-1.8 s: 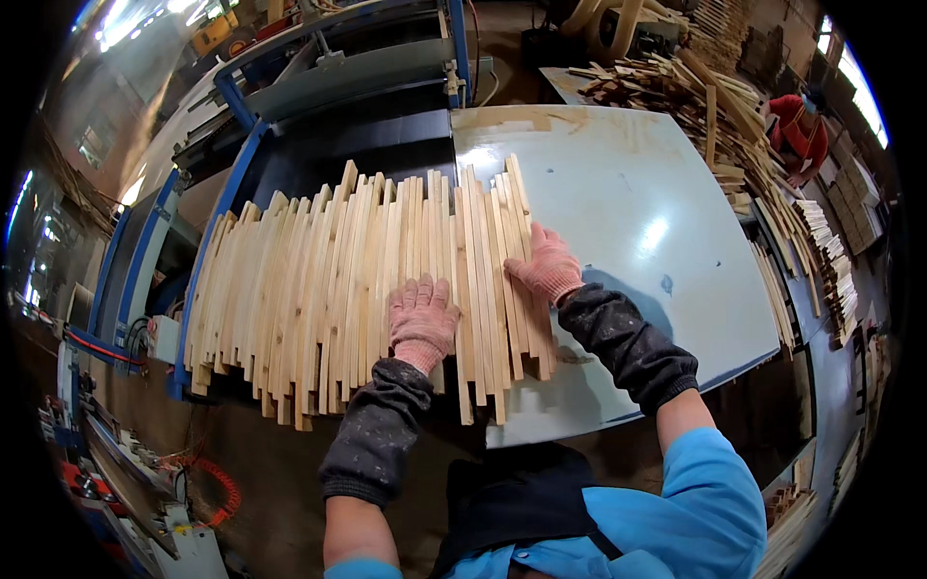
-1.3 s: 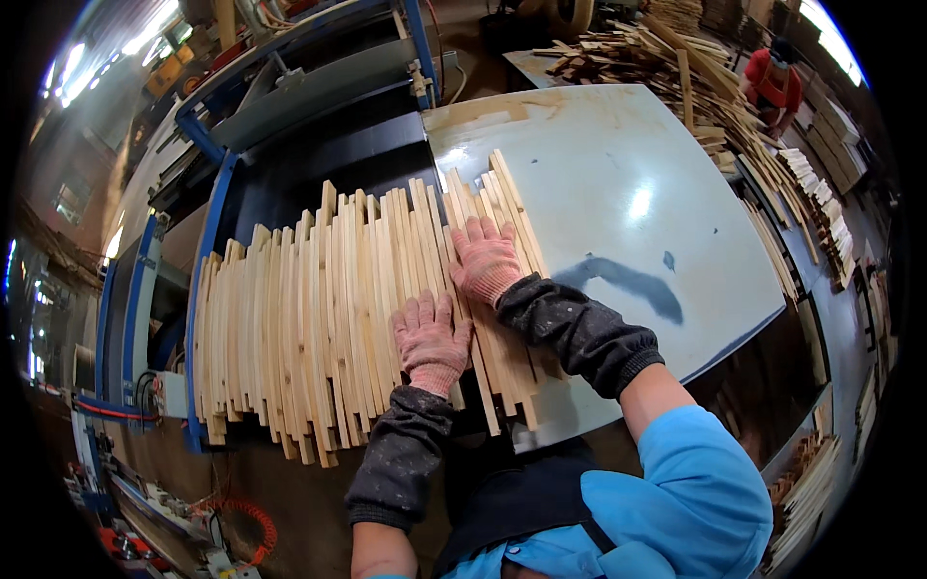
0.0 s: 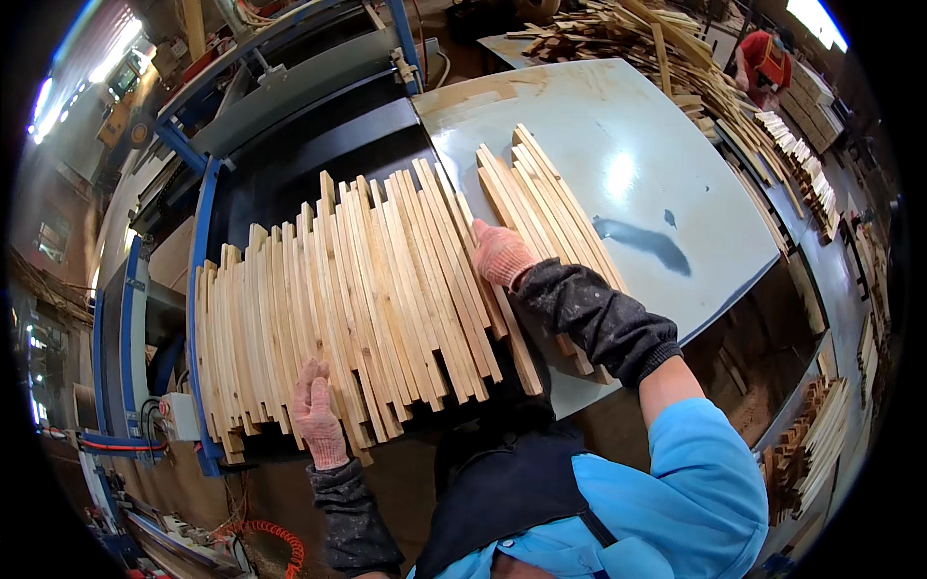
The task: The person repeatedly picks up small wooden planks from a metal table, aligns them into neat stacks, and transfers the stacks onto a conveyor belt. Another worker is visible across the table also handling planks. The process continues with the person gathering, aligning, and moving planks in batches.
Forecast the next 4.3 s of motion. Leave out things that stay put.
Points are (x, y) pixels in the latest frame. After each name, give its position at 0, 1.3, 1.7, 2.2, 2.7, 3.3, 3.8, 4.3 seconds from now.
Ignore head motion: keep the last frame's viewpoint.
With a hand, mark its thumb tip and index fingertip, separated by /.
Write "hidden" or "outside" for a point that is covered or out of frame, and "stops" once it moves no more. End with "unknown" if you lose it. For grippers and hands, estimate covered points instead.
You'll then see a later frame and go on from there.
batch of wooden planks: (442, 282) (418, 289) (395, 296) (395, 296) (395, 296) (395, 296) hidden hidden
small bundle of wooden planks: (550, 239) (550, 239) (525, 234) (496, 265) (469, 280) (353, 391) stops
single wooden plank: (500, 297) (498, 239) (494, 238) (481, 223) stops
left hand: (315, 381)/(314, 361) (199, 423)/(185, 419) (191, 424)/(166, 417) (192, 425)/(166, 416) (273, 449)/(276, 436) (407, 470)/(409, 471) (452, 513)/(460, 515) (504, 522)/(506, 518)
right hand: (479, 245)/(482, 236) (493, 222)/(497, 210) (494, 218)/(495, 195) (522, 233)/(516, 206) (521, 247)/(528, 211) (511, 230)/(501, 212) (332, 322)/(306, 307) (359, 442)/(335, 441)

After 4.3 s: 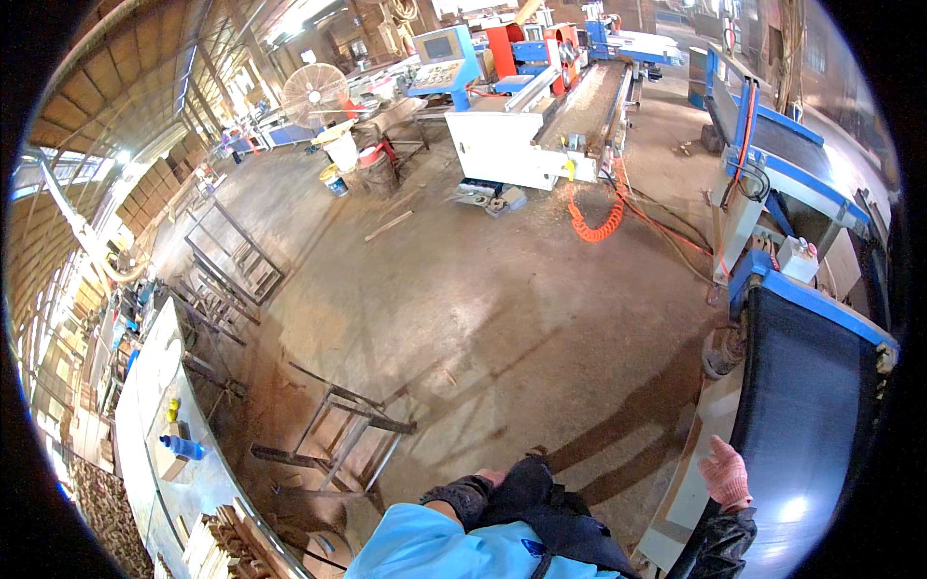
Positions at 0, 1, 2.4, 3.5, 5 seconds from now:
left hand: (508, 480)/(506, 478) (501, 390)/(488, 397) (805, 453)/(810, 445) (756, 485)/(757, 484) (683, 543)/(689, 545)
right hand: (701, 467)/(712, 441) (601, 411)/(614, 404) outside outside (737, 505)/(740, 503)

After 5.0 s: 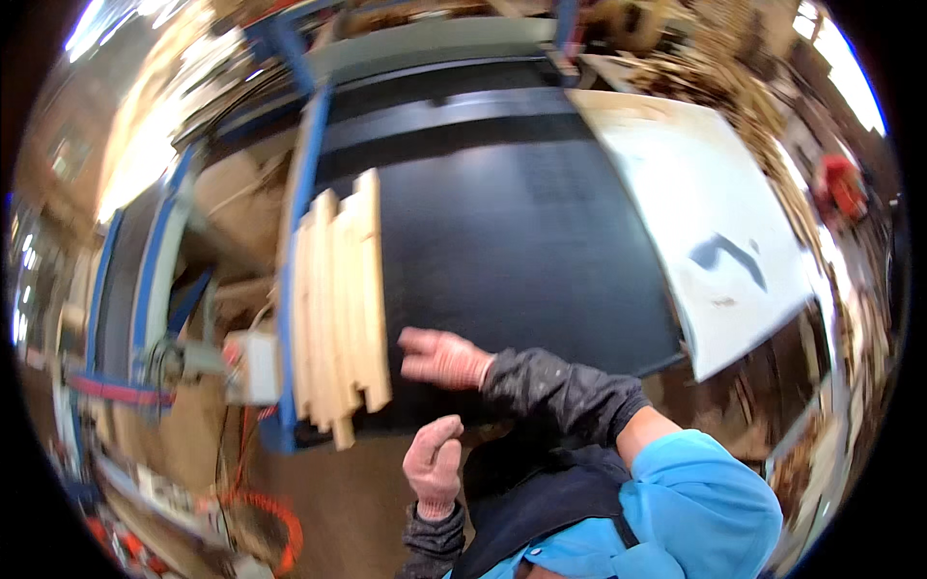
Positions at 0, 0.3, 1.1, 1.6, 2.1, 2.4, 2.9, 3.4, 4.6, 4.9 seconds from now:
left hand: (451, 441)/(452, 424) (450, 409)/(463, 401) (705, 450)/(702, 440) (767, 391)/(760, 385) (786, 374)/(778, 371) (799, 351)/(792, 348) (809, 319)/(803, 317) (811, 317)/(804, 317) (834, 296)/(829, 287) (835, 303)/(830, 293)
right hand: (402, 367)/(402, 356) (462, 444)/(459, 433) (666, 464)/(660, 465) (702, 461)/(695, 467) (761, 408)/(758, 409) (774, 387)/(771, 385) (791, 363)/(787, 368) (805, 341)/(800, 347) (839, 309)/(837, 316) (839, 310)/(837, 316)

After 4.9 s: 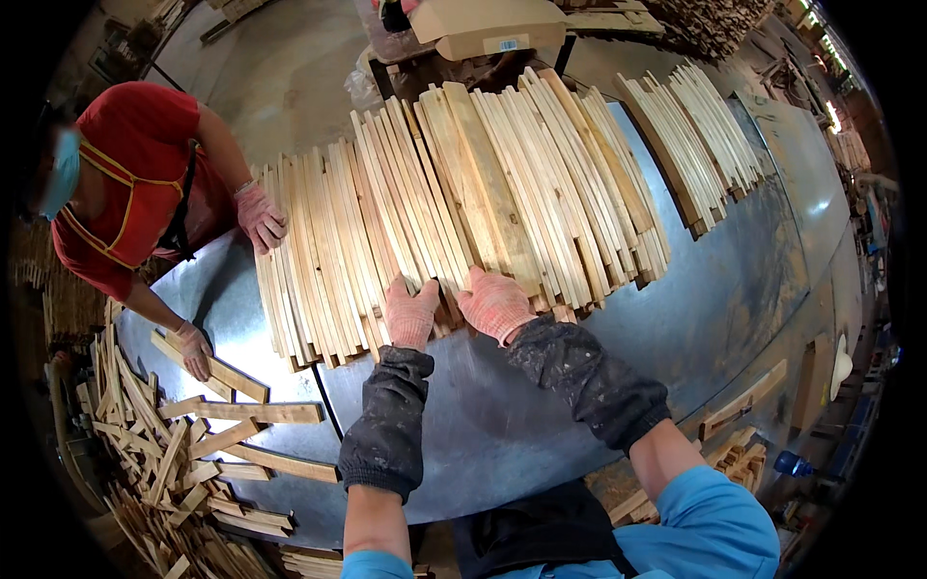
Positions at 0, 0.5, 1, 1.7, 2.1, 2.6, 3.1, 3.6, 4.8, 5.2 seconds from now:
narrow bundle of wooden strips: (408, 195) (400, 239) (396, 223) (369, 291) stops
few wide wooden planks: (482, 181) (482, 181) (482, 181) (482, 181) (482, 181) (479, 189) (455, 194) (444, 262) (376, 475) (357, 570)
left hand: (436, 283)/(402, 275) (413, 335)/(378, 312) (416, 339)/(373, 306) (382, 413)/(403, 408) (453, 452)/(468, 464) (484, 421)/(483, 420) (476, 298)/(471, 289) (443, 297)/(470, 291) (451, 481)/(448, 474) (392, 553)/(388, 552)
right hand: (465, 292)/(478, 284) (439, 353)/(455, 331) (424, 314)/(452, 288) (455, 378)/(459, 380) (490, 419)/(488, 415) (500, 278)/(525, 241) (481, 294)/(493, 253) (492, 396)/(505, 341) (518, 493)/(495, 468) (446, 562)/(411, 549)

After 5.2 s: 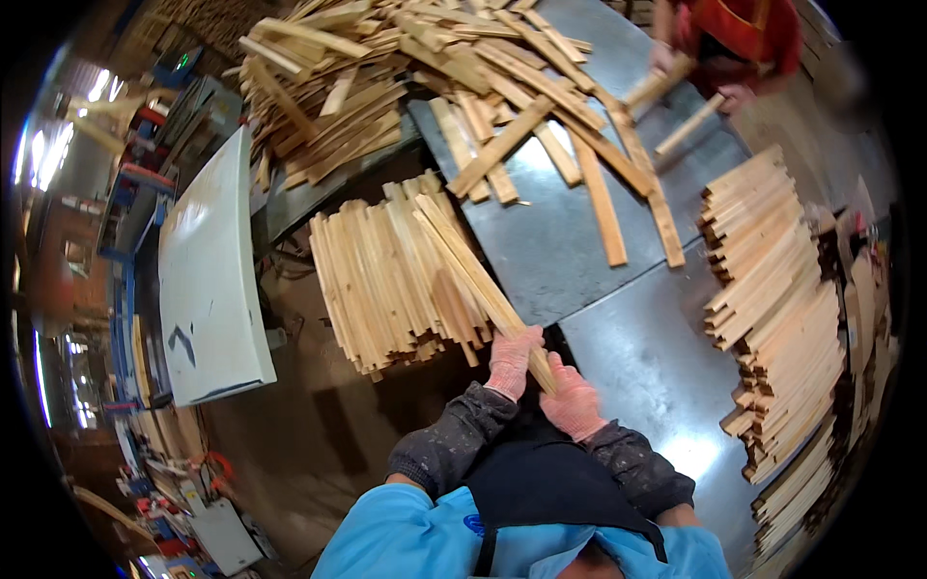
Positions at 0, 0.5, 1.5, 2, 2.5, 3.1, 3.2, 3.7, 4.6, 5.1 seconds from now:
few wide wooden planks: (481, 289) (322, 267) hidden hidden hidden hidden hidden hidden hidden hidden
left hand: (535, 332)/(524, 325) (343, 308)/(335, 309) (496, 319)/(498, 310) (677, 384)/(678, 367) (734, 374)/(741, 334) (742, 380)/(757, 334) (743, 382)/(756, 335) (744, 363)/(757, 316) (741, 357)/(754, 314) (737, 357)/(760, 313)
right hand: (541, 393)/(553, 353) (483, 399)/(496, 369) (550, 382)/(565, 364) (675, 415)/(679, 407) (743, 440)/(757, 455) (741, 434)/(761, 441) (742, 433)/(762, 438) (745, 419)/(763, 424) (745, 416)/(756, 424) (786, 394)/(781, 407)

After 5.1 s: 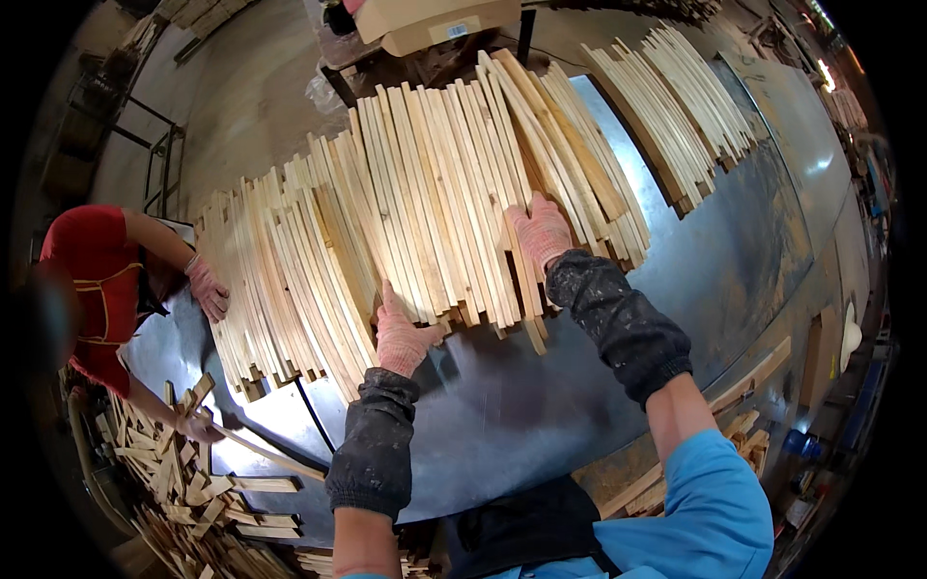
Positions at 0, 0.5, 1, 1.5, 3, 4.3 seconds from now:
wide batch of wooden strips: (442, 203) (446, 248) (439, 260) (439, 265) (431, 263) (456, 294)
left hand: (438, 330)/(383, 283) (440, 384)/(399, 344) (443, 409)/(406, 383) (473, 478)/(476, 477) (465, 484)/(468, 482) (472, 430)/(479, 415)
right hand: (514, 210)/(538, 197) (516, 265)/(537, 244) (517, 290)/(532, 262) (558, 337)/(552, 323) (531, 323)/(542, 296) (483, 440)/(496, 399)

